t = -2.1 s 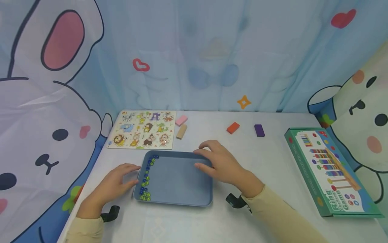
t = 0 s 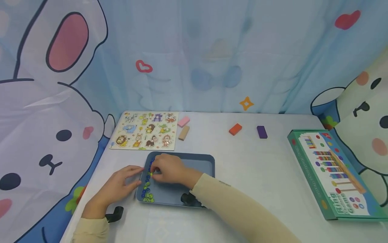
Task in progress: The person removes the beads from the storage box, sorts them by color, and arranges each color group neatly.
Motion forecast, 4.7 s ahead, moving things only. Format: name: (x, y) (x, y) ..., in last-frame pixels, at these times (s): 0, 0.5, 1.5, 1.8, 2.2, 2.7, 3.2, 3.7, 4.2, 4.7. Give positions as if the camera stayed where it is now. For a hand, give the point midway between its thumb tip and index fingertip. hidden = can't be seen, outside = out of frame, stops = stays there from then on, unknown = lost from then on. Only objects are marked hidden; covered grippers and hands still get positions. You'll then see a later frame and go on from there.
green glass bead: (151, 174) (160, 162) (216, 149) (225, 155) (226, 160) stops
right hand: (158, 176) (166, 165) (222, 152) (231, 157) (234, 162) (234, 162) (227, 152) (200, 152) (169, 165) (156, 177)

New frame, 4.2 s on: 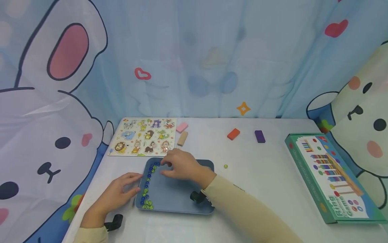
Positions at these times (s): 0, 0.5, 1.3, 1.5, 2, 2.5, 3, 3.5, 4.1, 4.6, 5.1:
blue glass bead: hidden hidden hidden (154, 177) (164, 161) (193, 153) (217, 163) (227, 177) (229, 186) stops
right hand: (168, 170) (155, 182) (155, 185) (157, 181) (170, 163) (197, 154) (222, 165) (232, 179) (234, 188) (234, 174) (203, 161)

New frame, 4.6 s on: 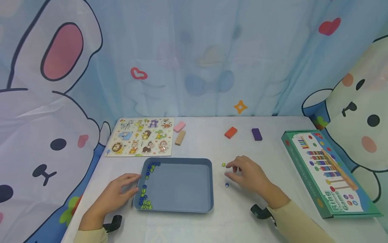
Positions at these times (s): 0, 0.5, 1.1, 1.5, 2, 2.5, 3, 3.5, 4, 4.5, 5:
blue glass bead: hidden hidden hidden hidden hidden (147, 186) (160, 169) (191, 158) (225, 167) (233, 182) (232, 185)
right hand: (232, 172) (201, 160) (161, 173) (152, 185) (150, 189) (153, 187) (165, 171) (196, 160) (229, 168) (237, 183) (236, 186)

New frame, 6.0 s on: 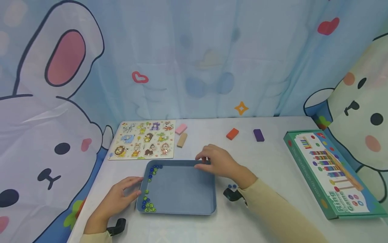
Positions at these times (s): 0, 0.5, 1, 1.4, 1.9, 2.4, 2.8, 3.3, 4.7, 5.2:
blue glass bead: hidden hidden hidden hidden (158, 179) (179, 163) (209, 160) (234, 173) (239, 187) (239, 187)
right hand: (201, 165) (163, 187) (156, 202) (157, 203) (162, 182) (184, 165) (213, 163) (240, 175) (233, 171) (186, 172)

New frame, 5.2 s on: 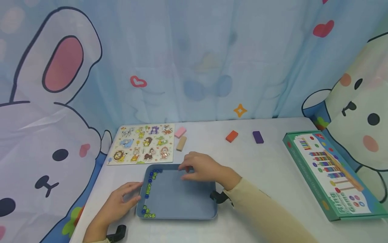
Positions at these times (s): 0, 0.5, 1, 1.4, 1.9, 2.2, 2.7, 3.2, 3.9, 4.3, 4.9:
green glass bead: hidden hidden hidden hidden (148, 208) (157, 191) (181, 167) (212, 160) (231, 168) stops
right hand: (186, 176) (161, 196) (157, 210) (155, 212) (155, 208) (163, 191) (188, 169) (219, 162) (237, 169) (237, 171) (229, 161)

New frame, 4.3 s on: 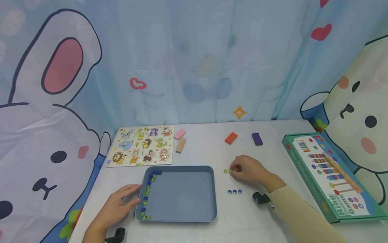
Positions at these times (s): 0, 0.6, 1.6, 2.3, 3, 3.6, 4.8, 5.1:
green glass bead: hidden hidden hidden hidden (143, 209) (159, 185) (232, 165) (235, 169)
right hand: (236, 173) (229, 162) (159, 195) (153, 210) (151, 211) (166, 186) (239, 167) (242, 171)

